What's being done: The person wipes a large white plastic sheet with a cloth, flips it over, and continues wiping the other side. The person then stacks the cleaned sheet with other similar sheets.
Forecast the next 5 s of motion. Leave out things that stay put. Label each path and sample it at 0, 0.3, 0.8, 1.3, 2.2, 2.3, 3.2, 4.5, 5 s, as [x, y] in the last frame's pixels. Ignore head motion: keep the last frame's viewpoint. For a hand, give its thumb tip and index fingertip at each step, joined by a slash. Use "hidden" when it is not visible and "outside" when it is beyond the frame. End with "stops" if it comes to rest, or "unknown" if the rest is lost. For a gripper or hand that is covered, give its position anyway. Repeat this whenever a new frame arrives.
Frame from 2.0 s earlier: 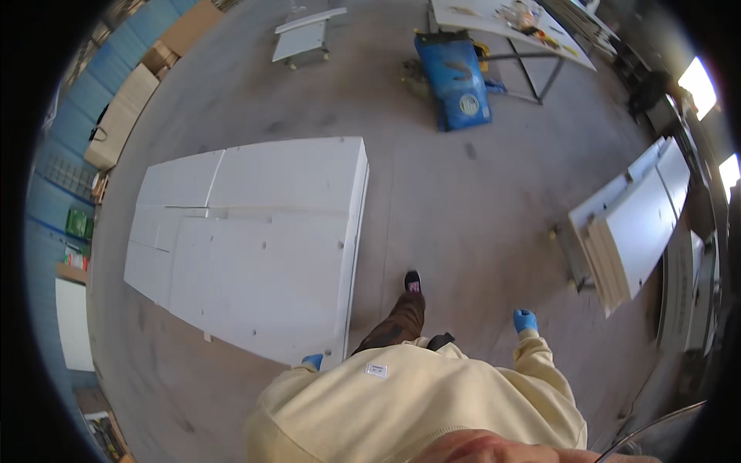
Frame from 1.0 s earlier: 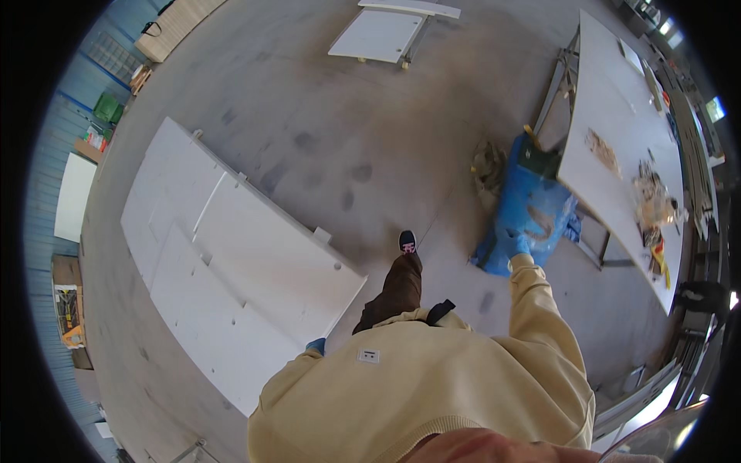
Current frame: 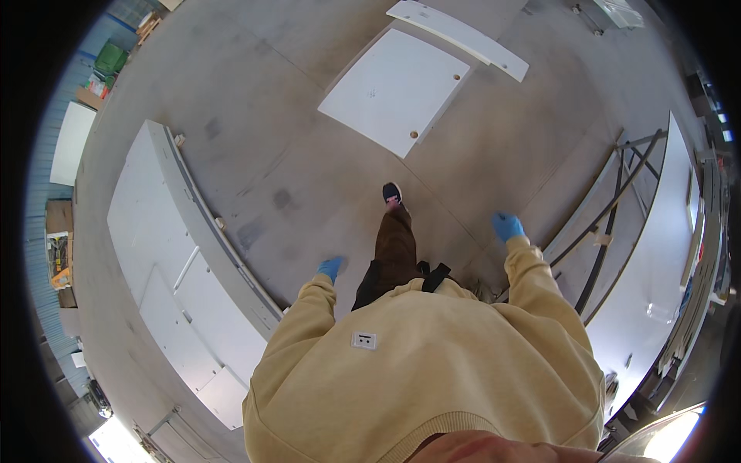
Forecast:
white panel with two round holes: [395, 89] [395, 89] [395, 89] [401, 81] [402, 109] [401, 109] [480, 116] [590, 259] [585, 278]
left hand: [341, 253]/[339, 260] [360, 184]/[358, 191] [360, 145]/[355, 163] [360, 133]/[362, 150] [333, 148]/[339, 160] [332, 147]/[338, 159] [401, 52]/[392, 68] [646, 217]/[634, 208] [639, 241]/[634, 228]
right hand: [493, 217]/[496, 217] [471, 170]/[474, 173] [465, 134]/[468, 137] [458, 64]/[463, 61] [471, 92]/[476, 104] [470, 92]/[474, 105] [549, 197]/[531, 209] [552, 319]/[538, 303] [557, 335]/[540, 329]

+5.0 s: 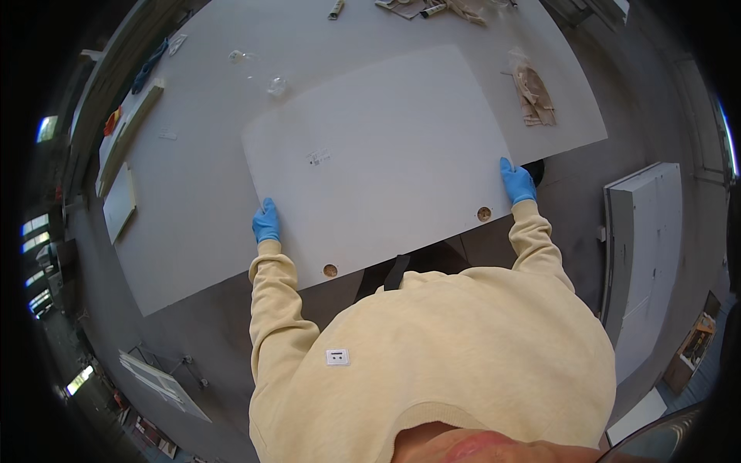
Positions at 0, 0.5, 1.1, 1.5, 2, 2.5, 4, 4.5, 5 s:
beige cloth: [531, 93] [534, 87] [524, 82] [453, 45] [450, 56] [337, 279] [326, 329] [325, 317] [252, 119]
left hand: [270, 197]/[272, 213] [270, 204]/[273, 219] [353, 127]/[329, 113] [366, 129]/[339, 113] [315, 174]/[294, 169] [278, 286]/[296, 270] [299, 347]/[305, 330] [353, 326]/[340, 328] [389, 326]/[388, 323]
right hand: [504, 159]/[510, 173] [527, 114]/[531, 120] [523, 71]/[525, 67] [453, 38]/[453, 32] [445, 46]/[443, 40] [339, 292]/[331, 292] [339, 329]/[337, 330] [309, 307]/[309, 306] [212, 118]/[214, 114]

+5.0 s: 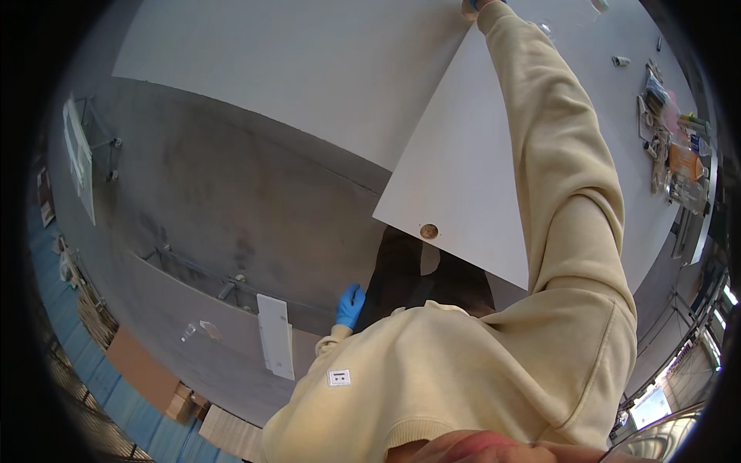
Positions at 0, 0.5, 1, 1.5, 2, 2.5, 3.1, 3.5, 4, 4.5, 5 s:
beige cloth: [469, 8] [348, 108] [280, 245] [427, 196] [559, 342] [627, 187] [381, 171] [519, 217] [655, 205] [567, 289] [620, 248]
left hand: [359, 291]/[356, 285] [355, 273]/[357, 271] [335, 252]/[324, 237] [318, 195]/[315, 190] [338, 167]/[338, 169] [334, 175]/[339, 178] [302, 192]/[327, 182] [338, 163]/[325, 150] [570, 160]/[570, 126] stops
right hand: outside [360, 137]/[358, 126] [289, 227]/[279, 215] [408, 215]/[406, 202] [577, 331]/[576, 329] [622, 182]/[626, 184] [352, 187]/[341, 174] [540, 227]/[529, 203] [650, 214]/[655, 207] [563, 301]/[565, 289] [632, 254]/[633, 248]

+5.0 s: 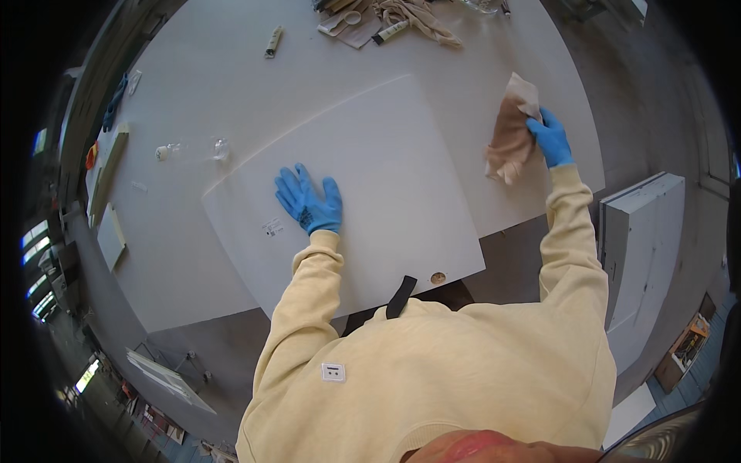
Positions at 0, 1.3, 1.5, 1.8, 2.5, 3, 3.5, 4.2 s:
beige cloth: [512, 130] [494, 97] stops
small white round cap: [353, 17] [394, 38] [416, 155] [434, 215] [438, 275] [437, 277] [440, 271] [439, 269]
right hand: [525, 122]/[526, 110] [405, 41]/[404, 41] [430, 150]/[427, 150] [444, 212]/[442, 212] [444, 265]/[450, 264] [442, 268]/[451, 267] [443, 262]/[467, 255] [435, 260]/[437, 262]

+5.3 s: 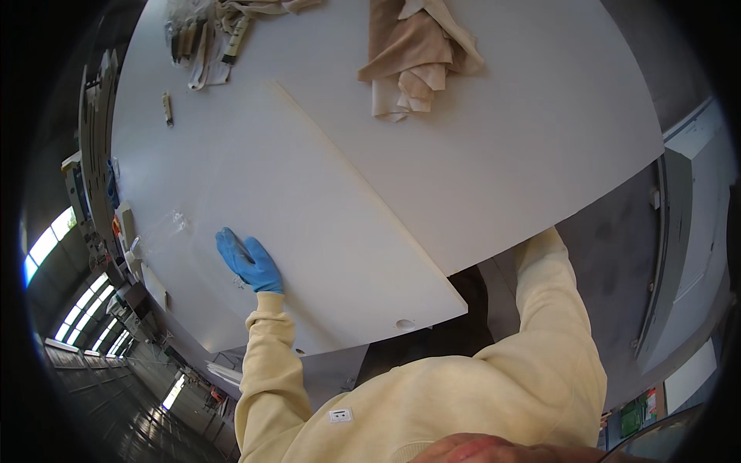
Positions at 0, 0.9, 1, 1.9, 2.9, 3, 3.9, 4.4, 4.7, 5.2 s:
small white round cap: hidden [370, 324] [324, 324] [287, 359] [301, 349] [301, 349] [303, 345] [299, 351] stops
left hand: [250, 241]/[228, 231] [251, 246]/[229, 231] [247, 283]/[228, 269] [299, 329]/[307, 317] [317, 334]/[328, 325] [316, 334]/[327, 324] [316, 333]/[321, 325] [313, 344]/[322, 337] [283, 360]/[286, 350] [271, 364]/[271, 354]
right hand: [516, 186]/[519, 185] [389, 299]/[396, 297] [342, 302]/[347, 300] [302, 340]/[298, 338] [311, 331]/[296, 305] [311, 331]/[296, 305] [313, 327]/[293, 301] [308, 332]/[291, 307] [339, 376]/[331, 369] [333, 377]/[331, 369]

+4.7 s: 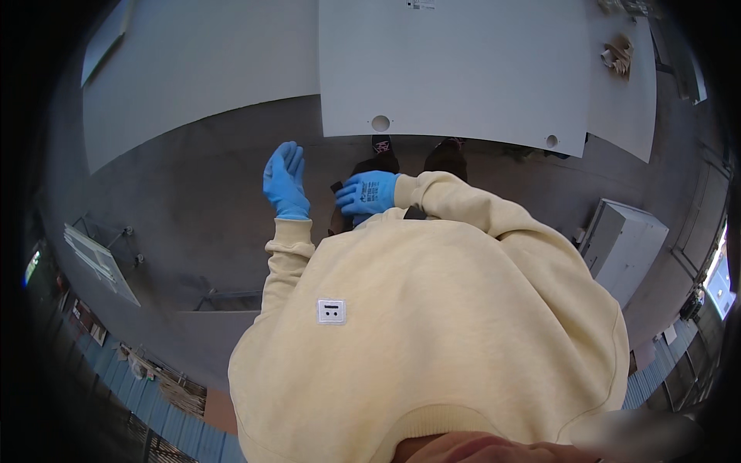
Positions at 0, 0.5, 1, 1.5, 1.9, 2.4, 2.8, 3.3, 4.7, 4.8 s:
beige cloth: [617, 56] [617, 56] [617, 56] [600, 48] [603, 61] [514, 147] [585, 164] [395, 197] [576, 40] [571, 16]
left hand: [279, 152]/[287, 143] [268, 144]/[273, 130] [412, 86]/[409, 64] [472, 63]/[467, 35] [474, 62]/[467, 35] [477, 61]/[468, 34] [480, 55]/[469, 29] [447, 26]/[440, 19] [446, 80]/[437, 45] [445, 82]/[436, 47]
right hand: [353, 209]/[342, 196] [346, 207]/[342, 197] [557, 97]/[562, 90] [618, 48]/[627, 67] [618, 40]/[621, 41] [525, 165]/[519, 157] [584, 170]/[584, 160] [416, 186]/[405, 175] [564, 55]/[565, 50] [562, 27]/[563, 22]

